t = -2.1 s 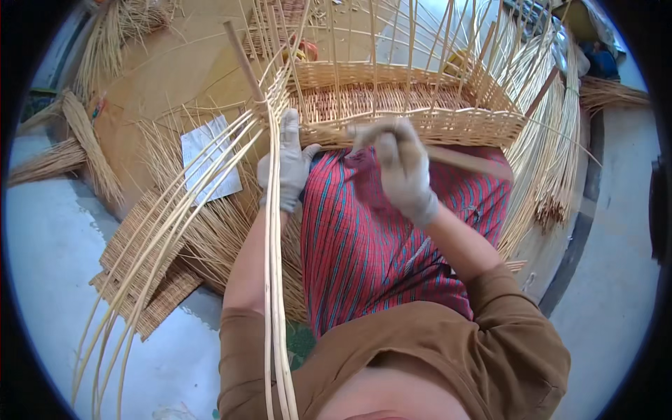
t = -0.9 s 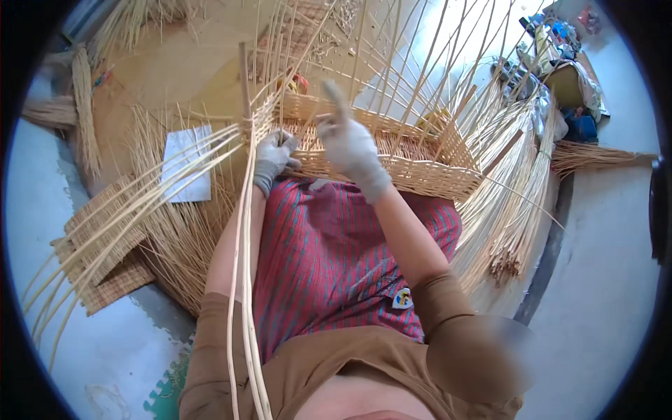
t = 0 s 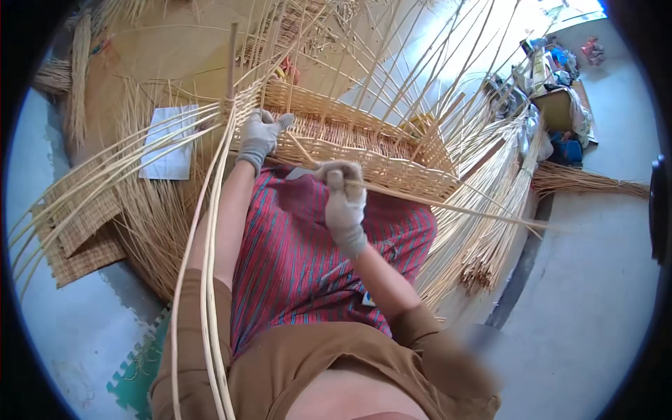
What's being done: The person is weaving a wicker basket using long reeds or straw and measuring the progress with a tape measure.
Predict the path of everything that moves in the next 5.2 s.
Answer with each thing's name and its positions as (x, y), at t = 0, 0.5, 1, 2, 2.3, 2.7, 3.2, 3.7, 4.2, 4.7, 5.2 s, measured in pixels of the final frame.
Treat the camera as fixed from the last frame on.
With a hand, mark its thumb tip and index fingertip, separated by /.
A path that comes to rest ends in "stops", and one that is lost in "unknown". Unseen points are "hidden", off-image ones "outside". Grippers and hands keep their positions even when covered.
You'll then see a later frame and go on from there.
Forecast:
rectangular wicker basket: (352, 142) (350, 138) (355, 146) (323, 137) (355, 142) (354, 145) (357, 148) (381, 155) (359, 148) (350, 146) (339, 142)
long weaving reed: (388, 192) (374, 70) (416, 164) (429, 173) (463, 183) (485, 132) (481, 191) (494, 185) (438, 172) (453, 146) hidden
left hand: (294, 116)/(272, 123) (325, 132)/(317, 138) (308, 137)/(299, 120) (399, 155)/(394, 143) (410, 159)/(399, 157) (415, 183)/(440, 169) (410, 171)/(415, 154) (433, 176)/(451, 155) (439, 183)/(455, 159) (471, 142)/(460, 134) (412, 182)/(418, 175)
right hand: (358, 158)/(353, 157) (368, 73)/(383, 52) (397, 152)/(393, 150) (448, 183)/(450, 179) (469, 175)/(469, 168) (479, 136)/(505, 118) (485, 184)/(483, 179) (492, 179)/(488, 173) (441, 184)/(453, 166) (440, 170)/(448, 174) (446, 165)/(448, 170)

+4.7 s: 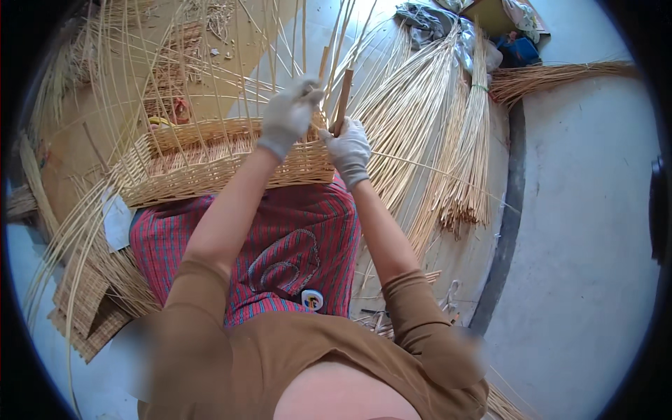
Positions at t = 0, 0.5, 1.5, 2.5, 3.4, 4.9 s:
rectangular wicker basket: (223, 157) (228, 153) (200, 161) (220, 153) (208, 157) (223, 150)
long weaving reed: hidden hidden (93, 298) (109, 290) (111, 308) (263, 120)
left hand: (329, 90)/(319, 88) (280, 166)/(286, 155) (129, 204)/(126, 202) (141, 197)/(141, 184) (113, 193)/(117, 180) (163, 181)/(157, 177)
right hand: (326, 134)/(342, 132) (343, 122)/(351, 126) (107, 270)/(93, 262) (120, 274)/(118, 269) (114, 316)/(117, 301) (219, 139)/(219, 139)

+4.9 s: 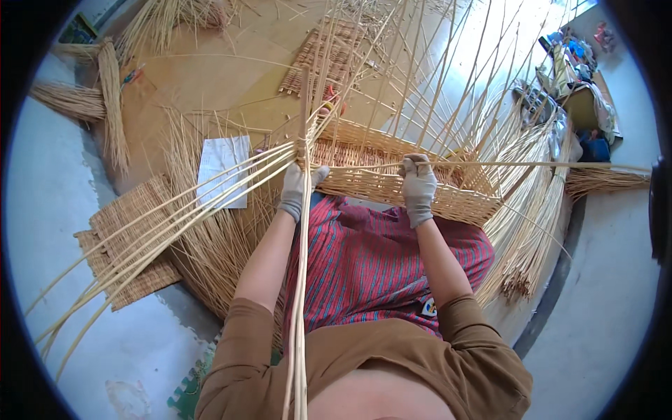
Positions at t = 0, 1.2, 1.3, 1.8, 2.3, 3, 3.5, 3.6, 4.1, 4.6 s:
rectangular wicker basket: (399, 170) (398, 173) (396, 170) (394, 171) (387, 172) (388, 172) (399, 170) (394, 171) (393, 171) (374, 173)
long weaving reed: (452, 164) (442, 181) (441, 175) (388, 105) (423, 183) (445, 183) (465, 174) (452, 142) (488, 196) hidden
left hand: (324, 170)/(309, 162) (297, 171)/(292, 168) (295, 186)/(299, 184) (354, 158)/(350, 166) (360, 147)/(344, 138) (404, 162)/(386, 152) (429, 181)/(420, 180) (432, 176)/(420, 178) (464, 185)/(459, 184) (453, 194)/(450, 178)
right hand: (403, 159)/(402, 159) (422, 172)/(425, 168) (420, 170)/(421, 168) (398, 108)/(407, 84) (440, 184)/(435, 186) (456, 180)/(456, 175) (462, 173)/(472, 162) (465, 141)/(482, 123) (496, 197)/(503, 189) (467, 192)/(468, 189)

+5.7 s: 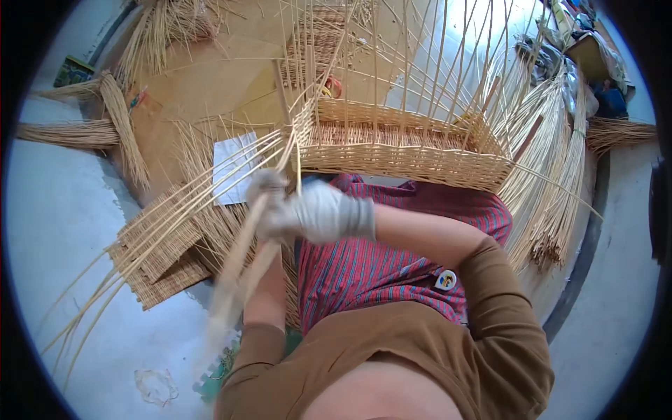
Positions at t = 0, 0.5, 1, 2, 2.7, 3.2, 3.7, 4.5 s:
long weaving reed: (268, 252) (430, 128) (444, 153) (474, 160) (486, 168) (481, 127) (485, 110) (545, 180)
left hand: (283, 181)/(285, 176) (330, 144)/(335, 126) (344, 134)/(347, 135) (353, 146)/(346, 123) (382, 133)/(374, 124) (424, 141)/(416, 148) (464, 144)/(454, 144) (477, 169)/(497, 156)
right hand: (299, 223)/(286, 222) (408, 126)/(410, 123) (418, 143)/(420, 135) (433, 156)/(432, 152) (465, 157)/(465, 156) (476, 119)/(488, 101) (497, 121)/(504, 99) (530, 153)/(539, 134)

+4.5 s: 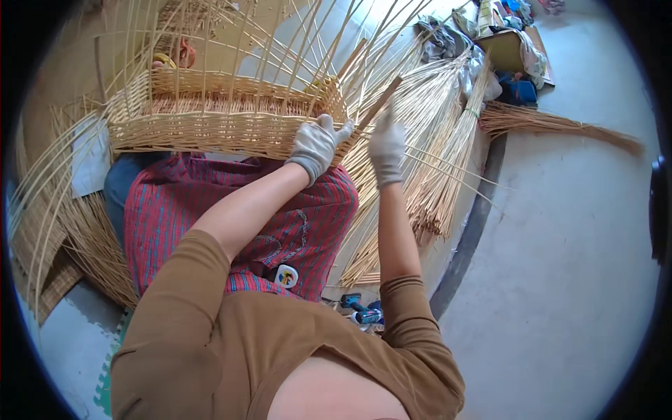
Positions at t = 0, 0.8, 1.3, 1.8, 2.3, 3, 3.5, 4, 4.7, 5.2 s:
rectangular wicker basket: (226, 112) (200, 114) (208, 105) (211, 107) (219, 105) (232, 109) (258, 109) (225, 111) (232, 110) (240, 110)
long weaving reed: hidden (87, 241) (115, 237) (256, 97) (237, 168) (195, 72) (178, 94) (274, 96) (307, 128) (300, 69)
left hand: (321, 138)/(349, 123) (111, 169)/(109, 160) (90, 113)/(100, 93) (113, 143)/(117, 133) (152, 121)/(140, 108) (156, 119)/(147, 113) (166, 109)/(156, 106) (163, 120)/(165, 104) (180, 105)/(174, 98) (229, 103)/(225, 116)
right hand: (392, 119)/(406, 98) (106, 236)/(91, 215) (130, 224)/(141, 219) (227, 100)/(226, 92) (194, 145)/(188, 140) (196, 70)/(205, 57) (168, 97)/(179, 104) (263, 98)/(261, 99) (281, 118)/(282, 117) (284, 70)/(297, 50)

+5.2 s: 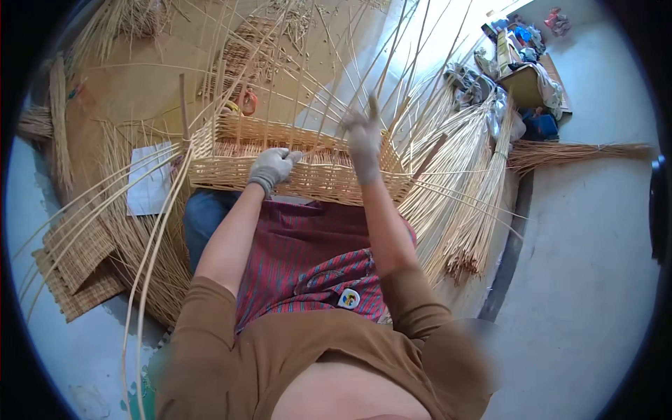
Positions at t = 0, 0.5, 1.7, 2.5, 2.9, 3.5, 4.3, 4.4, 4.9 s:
rectangular wicker basket: (299, 160) (295, 162) (291, 165) (295, 161) (286, 162) (300, 160) (296, 161) (296, 159) (303, 162)
long weaving reed: (352, 126) (383, 176) (402, 192) hidden hidden hidden hidden hidden hidden
long weaving reed: hidden hidden hidden hidden (216, 103) (202, 82) (309, 162) (311, 164) (319, 158)
left hand: (290, 153)/(285, 165) (300, 134)/(287, 126) (373, 167)/(362, 166) (197, 185)/(190, 167) (190, 164)/(187, 165) (198, 179)/(198, 158) (217, 179)/(210, 147) (213, 172)/(203, 145) (227, 157)/(222, 146)
right hand: (339, 127)/(348, 110) (370, 172)/(371, 172) (406, 191)/(405, 188) (273, 166)/(274, 154) (214, 98)/(225, 97) (236, 97)/(231, 81) (299, 157)/(297, 159) (291, 160)/(291, 159) (294, 154)/(295, 153)

